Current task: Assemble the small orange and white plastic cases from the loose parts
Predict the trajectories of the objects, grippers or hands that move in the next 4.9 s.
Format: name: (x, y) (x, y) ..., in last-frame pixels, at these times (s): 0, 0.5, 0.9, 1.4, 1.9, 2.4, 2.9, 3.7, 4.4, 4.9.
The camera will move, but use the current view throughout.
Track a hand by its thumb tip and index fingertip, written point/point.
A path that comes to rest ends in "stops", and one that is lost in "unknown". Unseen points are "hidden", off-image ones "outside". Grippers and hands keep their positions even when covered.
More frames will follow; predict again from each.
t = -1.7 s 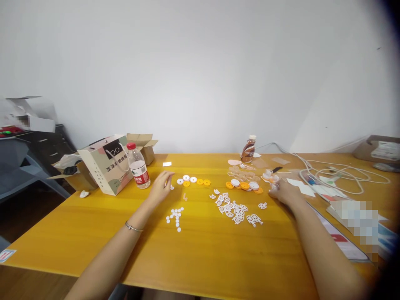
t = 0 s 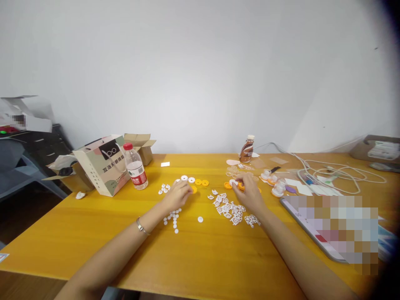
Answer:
orange disc with centre hole: (193, 189) (201, 219) (201, 219) (200, 218) (202, 218) (202, 219) (202, 218) (202, 216) (200, 212) (199, 211)
left hand: (190, 192)/(192, 193) (195, 215)/(197, 213) (184, 201)/(185, 201) (194, 208)/(194, 208) (201, 219)/(202, 219) (201, 219)/(200, 219) (201, 218)/(199, 217) (200, 217)/(200, 217) (177, 201)/(179, 203) (180, 206)/(180, 209)
right hand: (234, 182)/(236, 181) (226, 188)/(226, 187) (209, 212)/(207, 210) (204, 223)/(202, 217) (203, 223)/(203, 217) (202, 224)/(202, 219) (202, 224)/(202, 218) (200, 223)/(199, 217) (201, 219)/(199, 209) (201, 218)/(199, 207)

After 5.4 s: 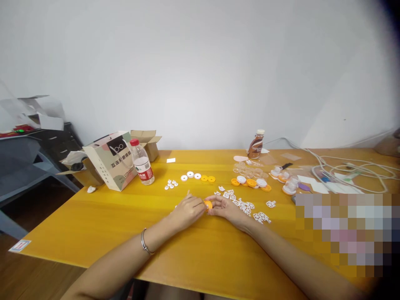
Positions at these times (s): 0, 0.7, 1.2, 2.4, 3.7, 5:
orange disc with centre hole: (208, 204) (210, 203) (209, 204) (206, 212) (209, 206) (208, 201)
small white round pellet: (183, 227) (184, 230) (188, 211) hidden hidden hidden
white round lid: (241, 179) (241, 179) (241, 179) (241, 179) (241, 179) (199, 192)
left hand: (204, 209)/(205, 211) (184, 233)/(185, 225) (189, 215)/(191, 217) (205, 208)/(207, 207) (218, 185)/(219, 184) (198, 189)/(201, 191)

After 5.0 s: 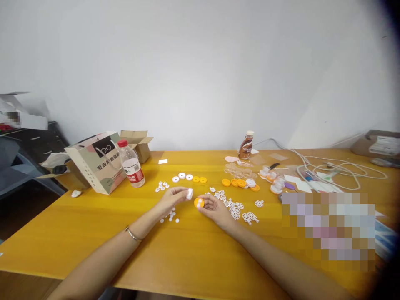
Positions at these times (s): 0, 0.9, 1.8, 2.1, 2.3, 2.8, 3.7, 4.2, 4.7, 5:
white round lid: (189, 193) (197, 202) (193, 206) (194, 216) (195, 220) (198, 225) stops
white lattice insert: (259, 203) (259, 203) (259, 203) (259, 203) (259, 203) (257, 203) (205, 193) (204, 200) (206, 201) (207, 198)
left hand: (189, 190)/(191, 192) (201, 209)/(200, 201) (194, 209)/(202, 202) (194, 223)/(203, 216) (195, 231)/(206, 216) (210, 197)/(214, 193) (198, 198)/(205, 195) (203, 202)/(207, 196) (203, 203)/(209, 196) (206, 205)/(210, 194)
right hand: (199, 208)/(199, 199) (198, 209)/(201, 200) (198, 211)/(199, 202) (211, 197)/(212, 191) (239, 186)/(245, 188) (258, 206)/(257, 202) (203, 193)/(205, 192) (206, 199)/(203, 198) stops

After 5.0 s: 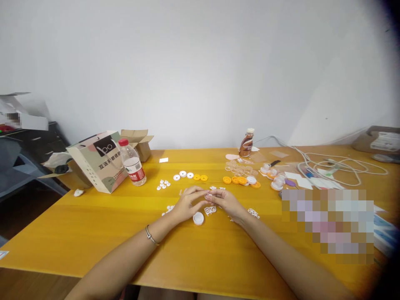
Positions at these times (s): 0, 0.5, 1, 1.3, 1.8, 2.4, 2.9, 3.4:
white lattice insert: (208, 196) (214, 188) (213, 189) (213, 189) (208, 192) stops
white lattice insert: (208, 210) (208, 210) (201, 210) (198, 213) (198, 207) (199, 209) (200, 211) (202, 211)
left hand: (206, 202)/(210, 192) (212, 215)/(212, 214) (206, 209)/(207, 210) (200, 206)/(205, 206) (199, 211)/(204, 210) (202, 195)/(205, 193) (202, 211)/(206, 202) (201, 214)/(202, 209)
right hand: (208, 197)/(207, 196) (213, 188)/(214, 186) (212, 189)/(212, 187) (213, 189)/(212, 187) (211, 193)/(210, 190) (208, 196)/(205, 190) stops

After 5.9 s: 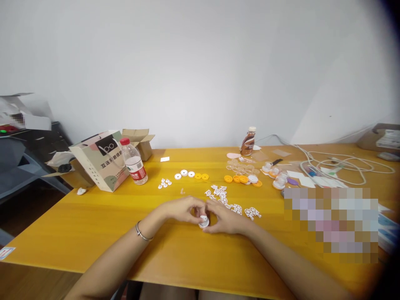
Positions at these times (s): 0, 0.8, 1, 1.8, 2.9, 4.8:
white round lid: (204, 222) (206, 221) (205, 220) (203, 200) (200, 207) (210, 212)
white lattice insert: (204, 218) (205, 219) (205, 218) (203, 198) hidden hidden
clear plastic dome cover: hidden hidden (231, 166) (197, 189) (197, 204) (210, 210)
left hand: (204, 223)/(205, 221) (223, 172)/(227, 164) (230, 167)/(235, 159) (199, 193)/(201, 185) (197, 210)/(202, 200) (207, 208)/(208, 205)
right hand: (207, 230)/(203, 217) (208, 230)/(203, 218) (208, 231)/(203, 218) (201, 204)/(201, 200) (199, 212)/(196, 210) (211, 219)/(211, 217)

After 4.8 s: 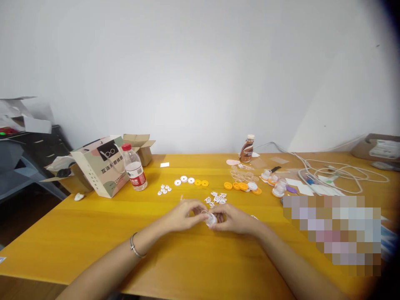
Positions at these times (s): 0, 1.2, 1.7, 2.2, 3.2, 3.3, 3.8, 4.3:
white round lid: (211, 220) (262, 183) (259, 188) stops
clear plastic dome cover: (211, 217) (263, 180) (259, 186) stops
bunch of clear covers and round lids: (242, 179) (235, 183) (218, 186) (211, 182) stops
white disc with centre hole: (177, 182) (177, 182) (177, 182) (177, 182) (177, 182) (177, 181) (199, 211) (203, 225)
left hand: (207, 216)/(209, 213) (246, 186)/(240, 179) (226, 185)/(222, 177) (187, 175)/(191, 174) (201, 214)/(200, 208) (189, 192)/(188, 190) (199, 215)/(201, 206) (184, 198)/(184, 198)
right hand: (212, 227)/(211, 226) (256, 183)/(260, 186) (255, 188)/(261, 187) (245, 183)/(248, 185) (229, 192)/(231, 196) (229, 192)/(231, 196) (229, 192)/(230, 195) (222, 196)/(222, 199)

